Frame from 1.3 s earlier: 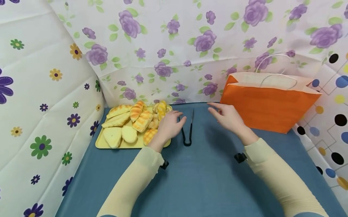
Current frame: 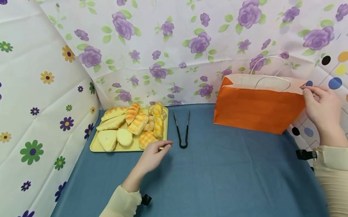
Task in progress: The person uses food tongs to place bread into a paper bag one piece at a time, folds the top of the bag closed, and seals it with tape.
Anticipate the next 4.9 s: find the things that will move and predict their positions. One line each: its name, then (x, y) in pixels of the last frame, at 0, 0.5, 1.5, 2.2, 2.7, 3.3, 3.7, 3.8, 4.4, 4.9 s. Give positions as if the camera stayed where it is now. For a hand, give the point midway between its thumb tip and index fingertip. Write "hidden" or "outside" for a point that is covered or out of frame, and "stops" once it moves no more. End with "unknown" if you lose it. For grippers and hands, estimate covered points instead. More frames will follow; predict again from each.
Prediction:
orange paper bag: (258, 104) (258, 103) (257, 105) (257, 108) (249, 127) (250, 132) (252, 131) (250, 129) (247, 133) (246, 133)
left hand: (171, 142) (168, 146) (176, 144) (184, 139) (190, 130) (219, 123) (223, 129) (219, 130) (207, 125) (203, 128)
right hand: (302, 89) (297, 92) (297, 97) (296, 102) (294, 108) (291, 110) (293, 109) (289, 110) (290, 118) (284, 124)

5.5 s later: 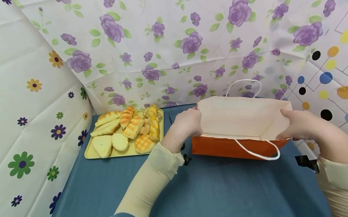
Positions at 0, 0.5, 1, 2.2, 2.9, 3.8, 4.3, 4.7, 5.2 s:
orange paper bag: (240, 128) (238, 124) (237, 124) (235, 125) hidden (234, 123) stops
black and metal food tongs: (173, 124) (173, 124) (173, 124) (173, 124) (177, 129) (176, 128) (177, 128) (177, 130) (179, 132)
left hand: (196, 123) (198, 116) (200, 118) (173, 122) (179, 128) (176, 126) (175, 128) (177, 130) (177, 131)
right hand: (273, 123) (269, 115) (266, 114) (264, 116) unknown

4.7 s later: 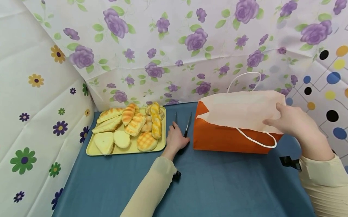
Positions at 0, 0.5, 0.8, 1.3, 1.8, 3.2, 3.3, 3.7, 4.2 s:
black and metal food tongs: (182, 128) (183, 130) (182, 132) (177, 135) (163, 134) (155, 129) stops
left hand: (179, 128) (179, 129) (178, 130) (175, 132) (162, 134) (152, 130) (152, 130) stops

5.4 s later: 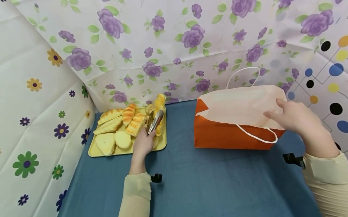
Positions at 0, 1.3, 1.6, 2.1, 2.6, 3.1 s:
black and metal food tongs: (153, 125) (166, 118) (176, 112) (199, 107) (212, 104) (220, 104)
long twisted bread: (159, 113) (182, 104) (196, 97) (230, 96) (241, 100) (248, 104)
left hand: (151, 128) (162, 119) (172, 114) (193, 108) (205, 106) (217, 102)
right hand: (267, 103) (268, 103) (268, 105) (275, 105) stops

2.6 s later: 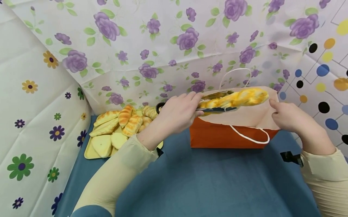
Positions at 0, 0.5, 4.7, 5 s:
black and metal food tongs: (207, 104) (214, 104) hidden (234, 113)
long twisted bread: (234, 99) (241, 103) hidden hidden
left hand: (200, 106) (212, 102) unknown

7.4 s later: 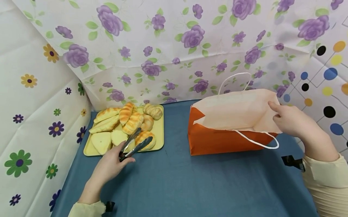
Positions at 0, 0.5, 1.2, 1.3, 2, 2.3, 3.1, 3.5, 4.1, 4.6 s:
black and metal food tongs: (132, 146) (126, 141) (122, 135) (122, 135) stops
left hand: (129, 148) (125, 142) (121, 137) (120, 137) (123, 136) (125, 134) (125, 134) (125, 135) (124, 133) (124, 131)

